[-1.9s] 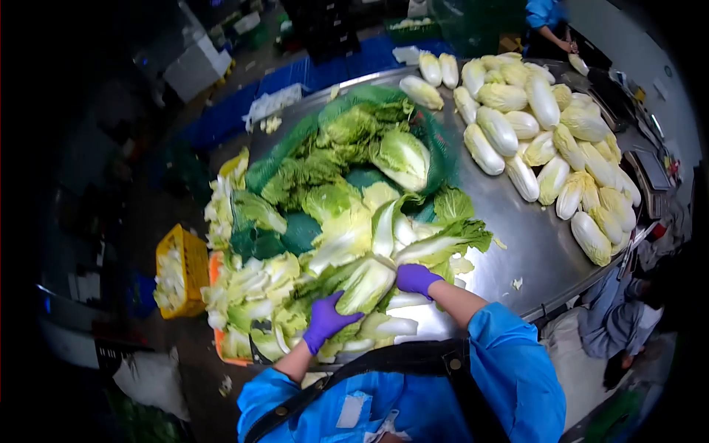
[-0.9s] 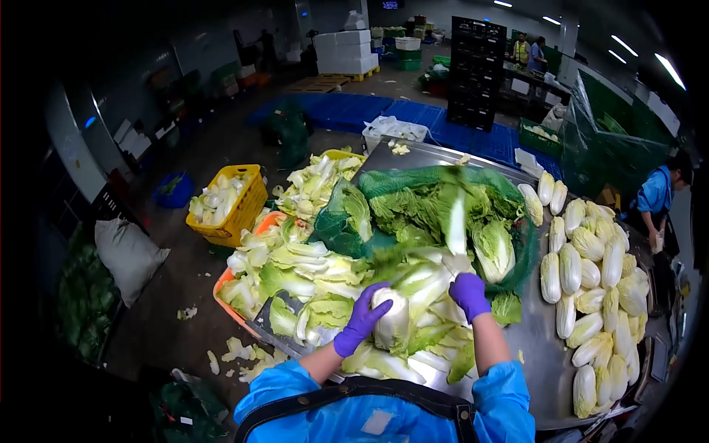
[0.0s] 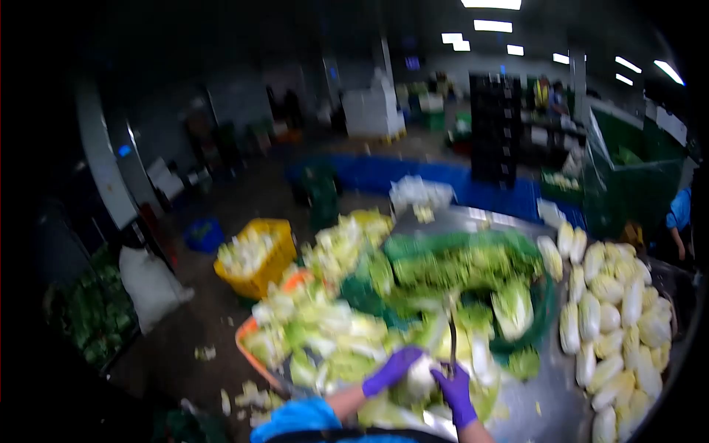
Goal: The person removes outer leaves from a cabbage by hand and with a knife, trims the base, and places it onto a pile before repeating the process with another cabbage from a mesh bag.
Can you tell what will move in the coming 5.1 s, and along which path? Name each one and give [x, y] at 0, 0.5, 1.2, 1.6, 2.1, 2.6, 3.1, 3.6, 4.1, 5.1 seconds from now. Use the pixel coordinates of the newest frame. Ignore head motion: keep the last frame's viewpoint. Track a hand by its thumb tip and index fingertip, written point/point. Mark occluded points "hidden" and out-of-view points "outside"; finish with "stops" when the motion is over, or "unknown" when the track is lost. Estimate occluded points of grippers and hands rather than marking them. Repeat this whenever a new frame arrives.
napa cabbage: [417, 380] [423, 369] [418, 371] [409, 367] [414, 367] [430, 374] [418, 375] [385, 325] [415, 346] [412, 361]
curved knife with wooden handle: [453, 349] [458, 345] [455, 349] [472, 351] [471, 363] [465, 359] [455, 363] [503, 370] [460, 366] [456, 379]
left hand: [418, 354]/[425, 353] [391, 349]/[387, 342] [430, 370]/[423, 346] [412, 351]/[415, 335] [420, 350]/[418, 338] [437, 378]/[427, 342] [403, 388]/[402, 343] [380, 325]/[362, 301] [398, 345]/[385, 312] [383, 354]/[399, 348]
right hand: [430, 372]/[439, 364] [436, 362]/[441, 354] [435, 365]/[439, 358] [445, 368]/[447, 365] [453, 381]/[458, 369] [446, 374]/[449, 364] [434, 384]/[441, 366] [486, 386]/[494, 379] [439, 389]/[440, 379] [436, 397]/[439, 403]

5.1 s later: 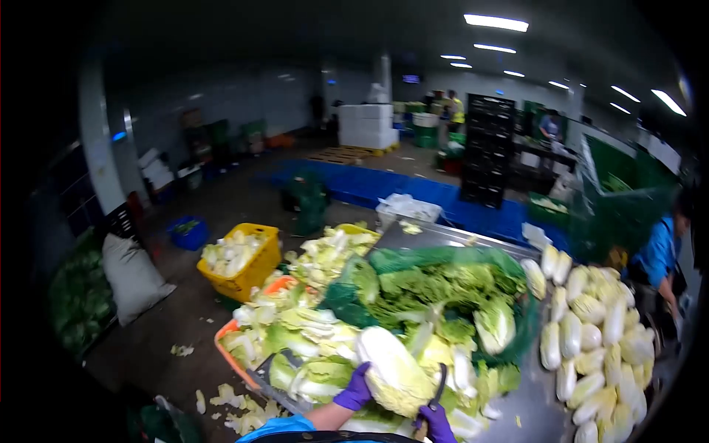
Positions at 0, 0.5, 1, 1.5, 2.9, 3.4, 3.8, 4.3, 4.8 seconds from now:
napa cabbage: [395, 371] [396, 370] [396, 375] [404, 380] [425, 398] [434, 405] [438, 406] [400, 380] [403, 378]
curved knife with wooden handle: [439, 390] [447, 387] [446, 388] [454, 396] [451, 383] [452, 390] [451, 388] [506, 399] [461, 389]
left hand: [368, 363]/[383, 358] [376, 365]/[387, 360] [387, 380]/[387, 358] [392, 381]/[397, 363] [424, 414]/[423, 375] [436, 420]/[442, 383] [440, 419]/[442, 385] [392, 367]/[388, 345] [366, 359]/[384, 342]
right hand: [420, 407]/[422, 412] [422, 406]/[425, 410] [422, 409]/[422, 407] [430, 415]/[428, 409] [421, 405]/[443, 380] [434, 419]/[448, 393] [438, 415]/[449, 392] [482, 418]/[484, 399] [446, 410]/[441, 399]

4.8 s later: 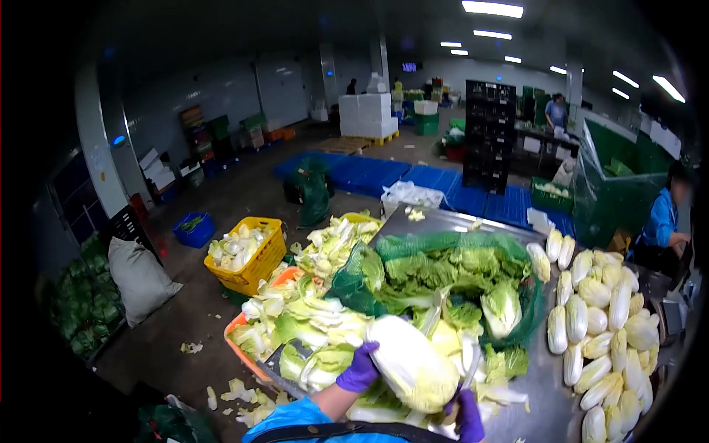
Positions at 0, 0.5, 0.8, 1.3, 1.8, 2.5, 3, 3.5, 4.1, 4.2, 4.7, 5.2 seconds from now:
napa cabbage: [412, 363] [437, 366] [429, 364] [431, 365] [429, 378] [437, 392] [399, 351] [413, 366] [411, 363] [405, 365] [401, 375] [420, 386]
curved knife with wooden handle: [470, 373] [489, 382] [483, 379] [482, 380] [470, 371] [474, 379] [504, 374] [455, 404] [476, 377] [491, 373] [509, 372] [491, 376]
left hand: [375, 344]/[392, 327] [406, 351]/[414, 326] [402, 341]/[410, 336] [405, 348]/[407, 332] [435, 387]/[429, 356] [438, 404]/[438, 372] [367, 328]/[382, 321] [388, 344]/[409, 344] [382, 347]/[406, 343] [381, 348]/[406, 345] [388, 341]/[437, 358] [419, 374]/[432, 364]
right hand: [456, 395]/[450, 384] [464, 391]/[471, 376] [451, 395]/[459, 380] [455, 395]/[456, 383] [444, 391]/[465, 366] [465, 401]/[464, 378] [476, 395]/[482, 375] [428, 408]/[441, 381] [443, 395]/[447, 387] [462, 390]/[460, 386] [493, 376]/[489, 373] [466, 378]/[495, 350]

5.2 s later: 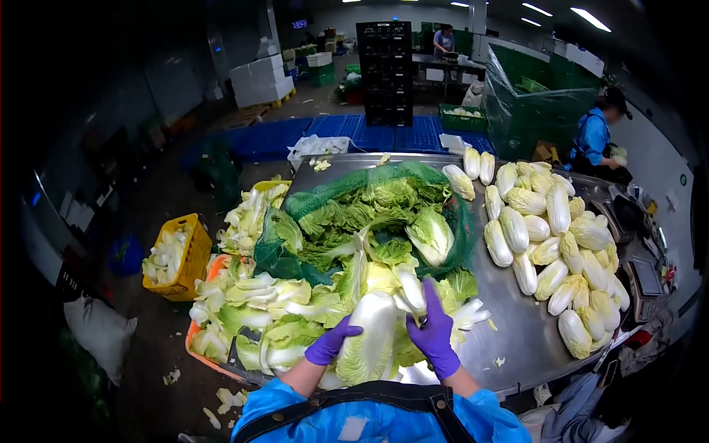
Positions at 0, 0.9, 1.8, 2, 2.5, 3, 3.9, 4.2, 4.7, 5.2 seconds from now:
napa cabbage: [368, 338] [363, 345] [345, 307] [352, 310] [353, 324] [341, 321] [358, 307] [383, 308] [553, 221] [558, 209]
curved knife with wooden handle: [440, 307] [398, 324] [413, 311] [397, 308] [460, 294] [443, 287] [425, 311] [434, 311] [568, 253] [502, 236]
bunch of loose cabbage leaves: hidden hidden hidden hidden hidden hidden [375, 358] [375, 358] [375, 358] [386, 339]
left hand: [360, 326]/[372, 312] [348, 334]/[375, 317] [303, 298]/[324, 285] [316, 302]/[335, 288] [330, 308]/[343, 297] [300, 301]/[340, 286] [314, 302]/[336, 286] [353, 291]/[374, 285] [394, 302]/[408, 300] [432, 356]/[452, 327]
right hand: [410, 318]/[430, 282] [405, 337]/[389, 318] [408, 330]/[410, 316] [386, 336]/[390, 319] [445, 315]/[430, 308] [432, 307]/[423, 303] [414, 324]/[405, 316] [420, 328]/[413, 324] [552, 238]/[553, 238] [491, 249]/[488, 243]

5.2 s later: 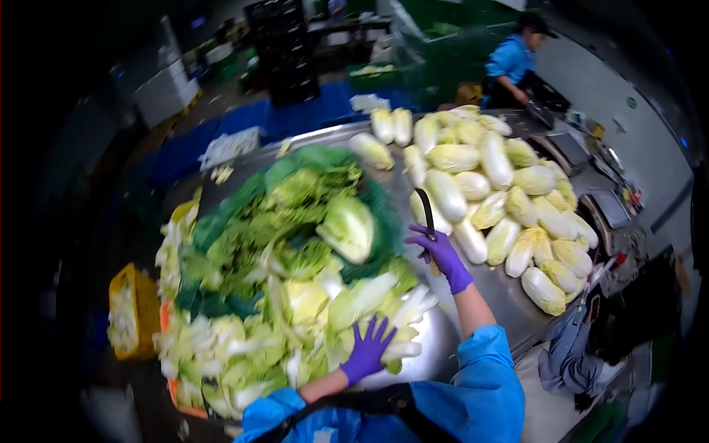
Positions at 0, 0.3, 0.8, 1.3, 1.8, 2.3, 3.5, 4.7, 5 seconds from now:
curved knife with wooden handle: [428, 218] [398, 254] [373, 210] [368, 210] [366, 251] hidden [354, 376] [342, 345] [318, 315]
napa cabbage: [348, 227] [348, 227] [348, 227] [351, 228] [315, 269] [304, 336] [312, 370] [283, 372] [304, 355]
bunch of loose cabbage leaves: [338, 347] [278, 371] [200, 355] [203, 372] stops
left hand: [386, 363]/[396, 330] [312, 373]/[316, 353] [189, 333]/[186, 326] [337, 224]/[337, 224] [315, 308]/[294, 290] [315, 366]/[282, 334] [308, 398]/[281, 368] [279, 398]/[269, 375] [288, 378]/[269, 349]
right hand: [417, 239]/[412, 229] [390, 277]/[385, 268] [366, 226]/[373, 213] [361, 228]/[369, 227] [347, 286]/[354, 243] [323, 359]/[323, 311] [354, 383]/[353, 371] [352, 361]/[354, 356] [314, 351]/[317, 325]

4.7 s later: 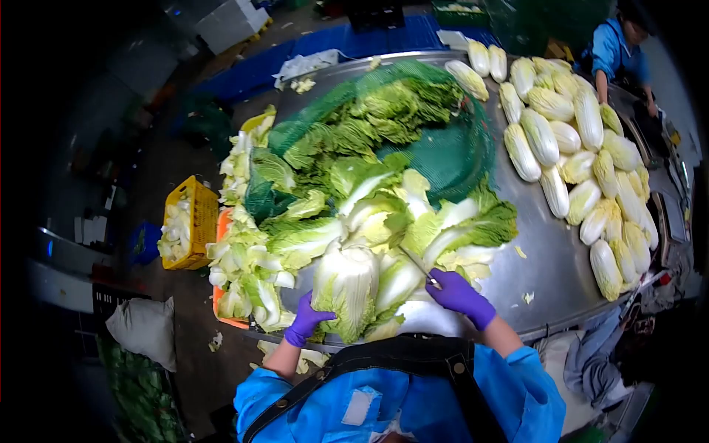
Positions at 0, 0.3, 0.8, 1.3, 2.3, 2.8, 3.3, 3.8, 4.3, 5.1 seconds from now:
curved knife with wooden handle: [420, 266] [409, 226] [405, 239] [412, 237] [385, 253] [363, 252] [410, 235] [393, 252] [443, 212] [393, 228]
napa cabbage: [346, 288] [376, 273] [385, 279] [372, 278] [373, 286] [362, 299] [352, 294] [328, 270] [355, 270] [375, 280]
left hand: [337, 316]/[331, 289] [356, 294]/[341, 259] [396, 305]/[369, 254] [375, 302]/[353, 251] [373, 311]/[365, 265] [354, 324]/[362, 278] [331, 317]/[349, 267] [281, 250]/[293, 224] [314, 258]/[340, 246] [376, 309]/[370, 246]
right hand: [427, 285]/[430, 281] [397, 264]/[403, 237] [397, 289]/[403, 247] [406, 277]/[410, 237] [394, 298]/[390, 257] [381, 317]/[361, 262] [399, 290]/[387, 262] [386, 305]/[382, 271] [424, 240]/[427, 233] [394, 289]/[390, 250]

